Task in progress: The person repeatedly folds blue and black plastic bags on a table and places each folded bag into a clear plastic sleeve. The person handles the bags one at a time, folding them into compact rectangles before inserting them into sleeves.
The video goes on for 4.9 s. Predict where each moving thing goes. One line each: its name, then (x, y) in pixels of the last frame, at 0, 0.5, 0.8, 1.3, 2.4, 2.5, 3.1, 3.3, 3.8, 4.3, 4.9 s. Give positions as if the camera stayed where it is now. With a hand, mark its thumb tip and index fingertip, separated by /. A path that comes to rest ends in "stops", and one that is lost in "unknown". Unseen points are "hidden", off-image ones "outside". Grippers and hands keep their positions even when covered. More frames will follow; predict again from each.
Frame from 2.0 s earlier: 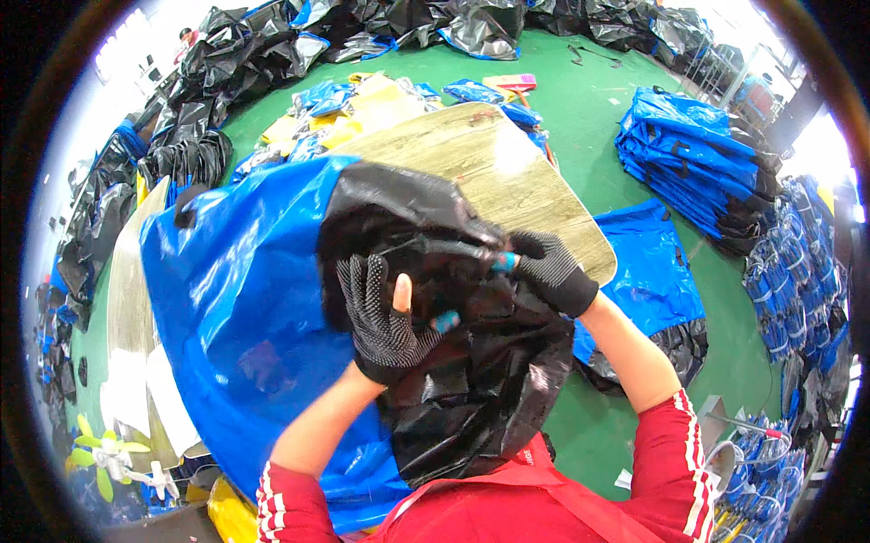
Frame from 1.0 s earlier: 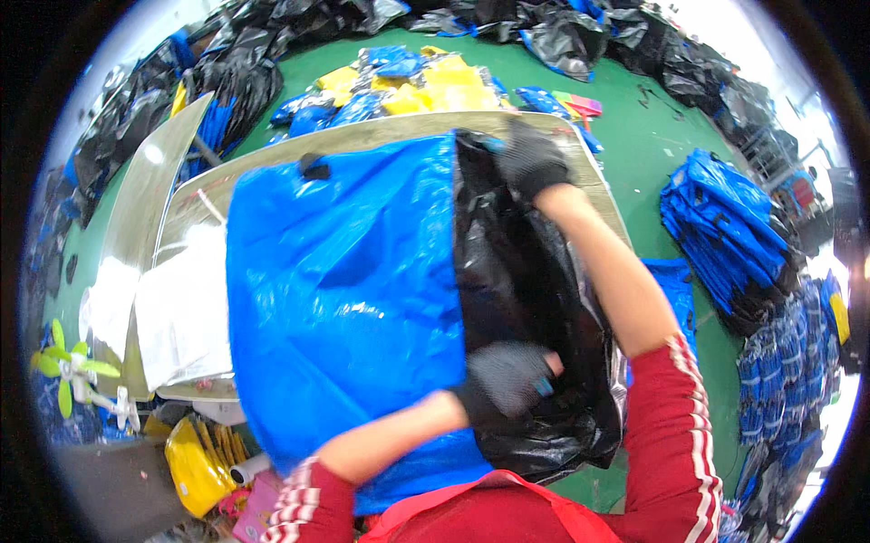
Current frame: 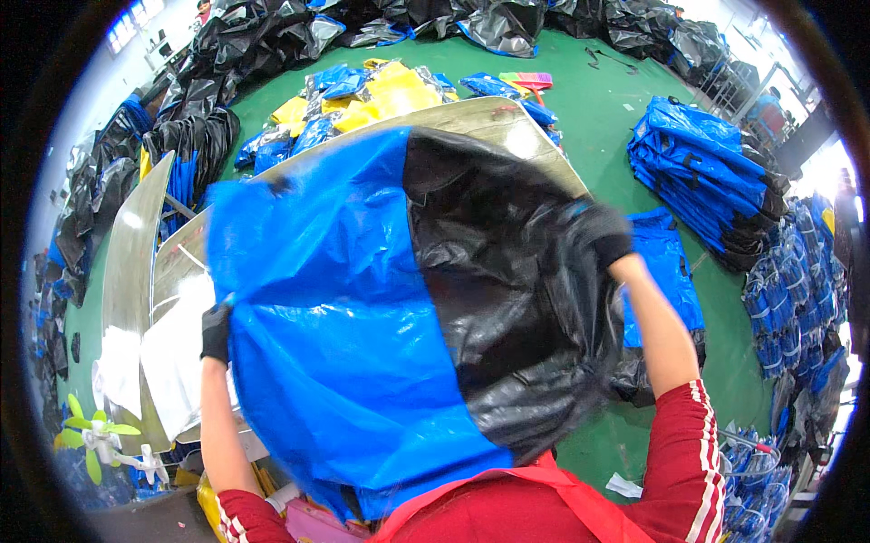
blue and black plastic bag: (408, 312) (410, 306) (391, 292) (417, 300) (400, 292) (391, 302) (419, 296) (418, 293) (449, 296) (430, 315) (439, 325)
left hand: (235, 305)/(240, 313) (233, 287)/(222, 282) (210, 297)/(216, 287) (244, 295)/(254, 290) (278, 464)/(274, 461) (252, 477)/(254, 469) (566, 456)/(571, 449) (534, 373)/(541, 352) (480, 304)/(477, 265) (340, 256)/(331, 227) (313, 150)/(321, 121)
right hand: (576, 205)/(578, 202) (559, 166)/(567, 147) (559, 160)/(565, 151) (504, 217)/(515, 203) (532, 190)/(526, 164) (534, 193)/(527, 165) (507, 185)/(511, 161) (498, 194)/(503, 168) (572, 282)/(576, 245) (504, 200)/(497, 187) (489, 264)/(497, 255)

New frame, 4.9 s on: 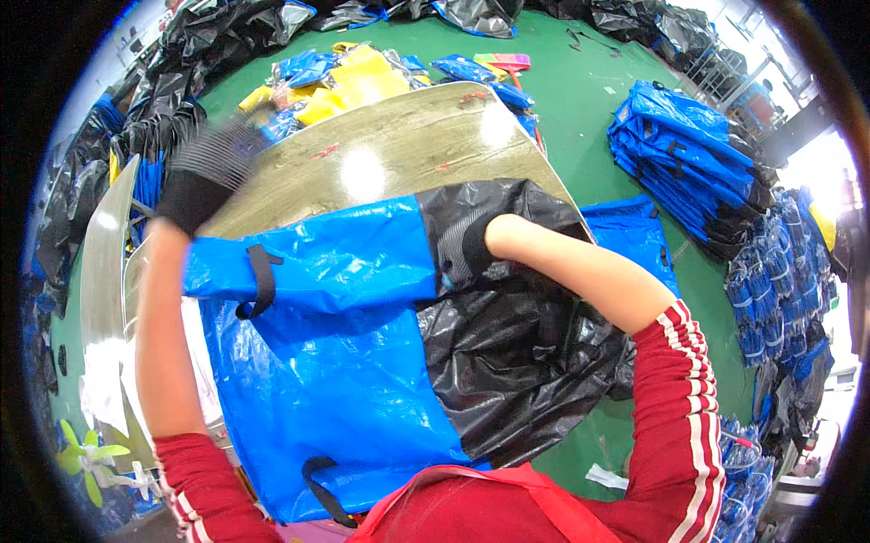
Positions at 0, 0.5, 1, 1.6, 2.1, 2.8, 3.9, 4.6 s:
blue and black plastic bag: (401, 339) (403, 344) (421, 296) (409, 345) (428, 324) (391, 311) (381, 297) (393, 292)
left hand: (252, 166)/(260, 131) (381, 303)/(387, 267) (479, 310)/(497, 283) (413, 301)/(431, 271) (501, 297)/(514, 271) (333, 399)/(349, 376) (219, 419)/(220, 411) (332, 310)/(313, 290)
right hand: (451, 274)/(461, 262) (509, 244)/(512, 205) (500, 261)/(505, 251) (541, 345)/(533, 281) (578, 381)/(572, 361) (510, 251)/(513, 240) (514, 208)/(518, 197) (493, 230)/(504, 225)

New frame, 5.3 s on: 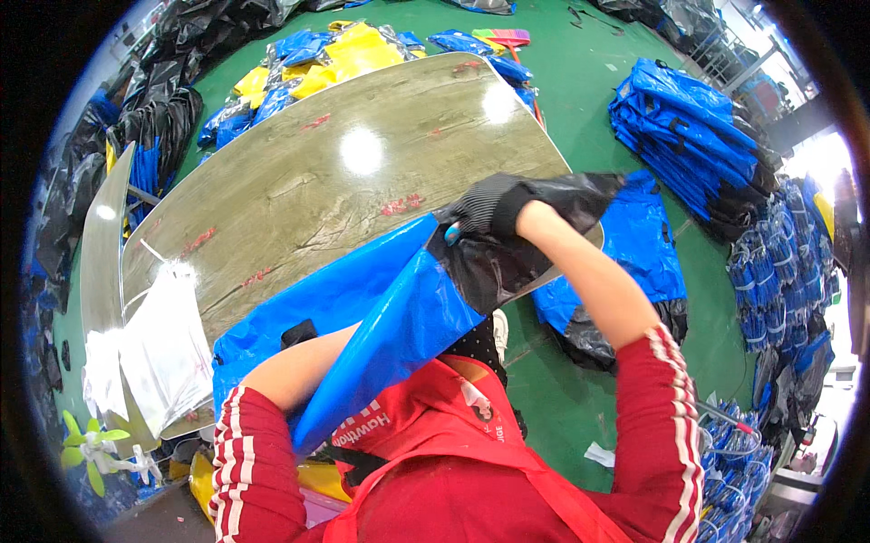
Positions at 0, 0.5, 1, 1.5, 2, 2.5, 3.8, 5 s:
blue and black plastic bag: (408, 292) (389, 290) (399, 285) (406, 279) (360, 297) (346, 285) (327, 290) (412, 286)
left hand: (474, 313)/(495, 288) (194, 384)/(207, 355) (299, 333)/(257, 303) (489, 279)/(462, 222) (459, 249)/(456, 224) (296, 321)/(274, 289) (210, 346)/(217, 331) (418, 246)/(433, 220)
right hand: (454, 239)/(463, 224) (472, 211)/(491, 207) (471, 210)/(489, 201) (544, 203)/(551, 179) (442, 279)/(436, 242) (391, 282)/(380, 235) (318, 302)/(314, 271) (459, 323)/(453, 279)

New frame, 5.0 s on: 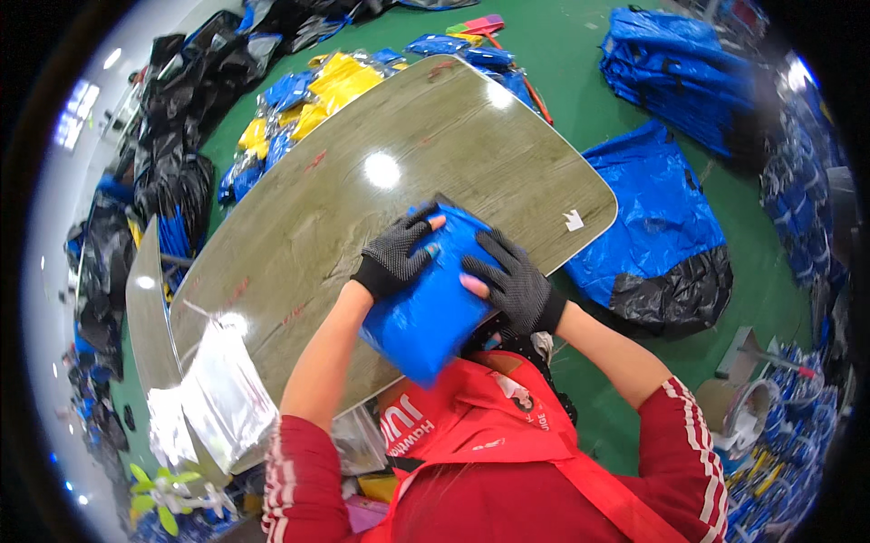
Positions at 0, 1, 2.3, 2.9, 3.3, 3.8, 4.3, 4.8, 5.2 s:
blue and black plastic bag: (432, 292) (438, 264) (405, 403) (406, 404) (415, 403) (447, 394) (433, 399) (460, 388) (435, 397)
clear plastic sleeve: (224, 394) (232, 398) (302, 319) (330, 321) (349, 328) (392, 314) (399, 340) (435, 343) (419, 377)
left hand: (431, 253)/(440, 225) (237, 370)/(235, 369) (365, 389)/(352, 372) (328, 376)/(311, 365) (381, 400)/(368, 377) (385, 384)/(396, 379) (392, 408)/(385, 379) (424, 434)/(408, 386) (385, 421)/(402, 392)
right hand: (485, 318)/(466, 277) (475, 253)/(472, 240) (404, 314)/(412, 305) (444, 354)/(453, 352) (440, 373)/(437, 335) (497, 374)/(493, 365) (505, 414)/(496, 381) (491, 393)/(485, 353) (484, 425)/(477, 360)

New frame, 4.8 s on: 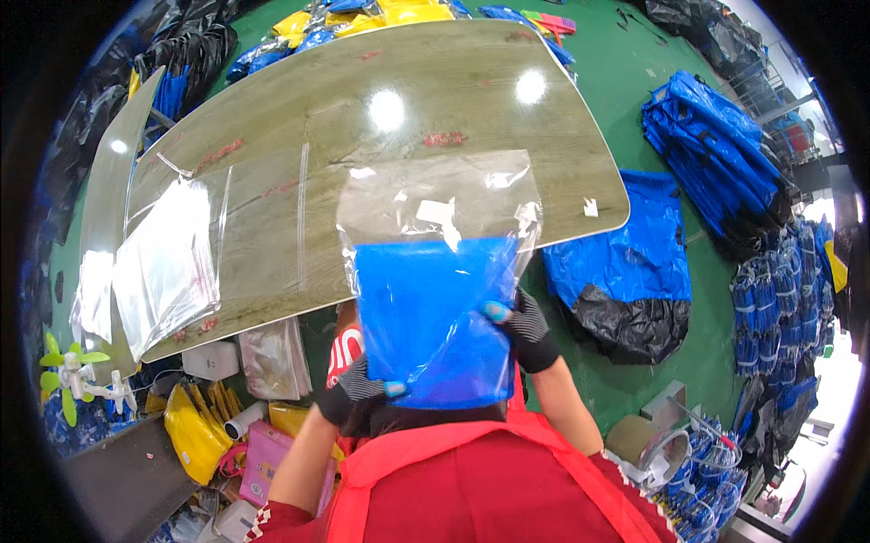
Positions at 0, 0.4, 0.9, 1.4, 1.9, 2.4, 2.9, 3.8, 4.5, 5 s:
blue and black plastic bag: (435, 326) (406, 327) (426, 330) (414, 319) (400, 265) (403, 302) (425, 274) (414, 306) (416, 300) (404, 296)
clear plastic sleeve: (438, 265) (406, 296) (424, 314) (414, 319) (401, 295) (403, 302) (429, 258) (412, 277) (413, 280) (404, 289)
left hand: (381, 365)/(372, 310) (344, 337)/(363, 314) (361, 328)/(366, 312) (382, 348)/(371, 302) (341, 225)/(329, 199) (322, 225)/(327, 226) (412, 90)/(445, 38) (351, 210)/(358, 202) (345, 183)/(353, 174) (291, 180)/(316, 177)
right hand: (477, 336)/(470, 298) (458, 369)/(461, 302) (465, 334)/(465, 295) (479, 294)/(458, 284) (474, 230)/(472, 202) (488, 215)/(488, 213) (439, 95)/(428, 91) (455, 183)/(455, 191) (385, 152)/(387, 143) (488, 154)/(467, 150)

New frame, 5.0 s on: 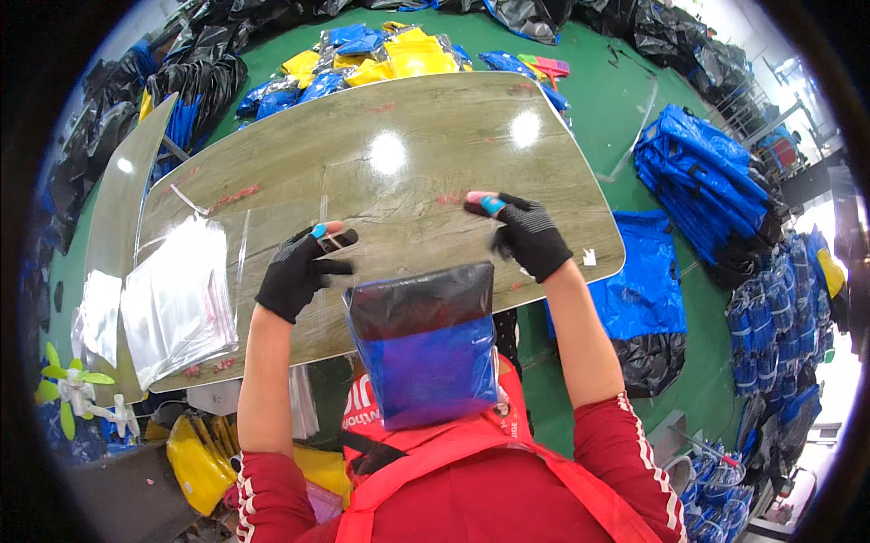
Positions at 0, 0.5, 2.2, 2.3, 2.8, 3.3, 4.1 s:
blue and black plastic bag: (639, 301) (639, 301) (529, 284) (531, 288) (442, 247) (390, 235) (429, 263)
left hand: (317, 233)/(339, 231) (315, 298)/(327, 278) (302, 243)/(308, 219) (304, 235)/(312, 217) (207, 255)/(210, 265) (473, 264)/(480, 205) (490, 273)/(502, 233)
right hand: (500, 215)/(480, 211) (511, 304)/(501, 275) (475, 430)/(458, 417) (551, 359)/(548, 335) (631, 283)/(624, 271) (601, 232)/(609, 243) (618, 310)/(632, 263)

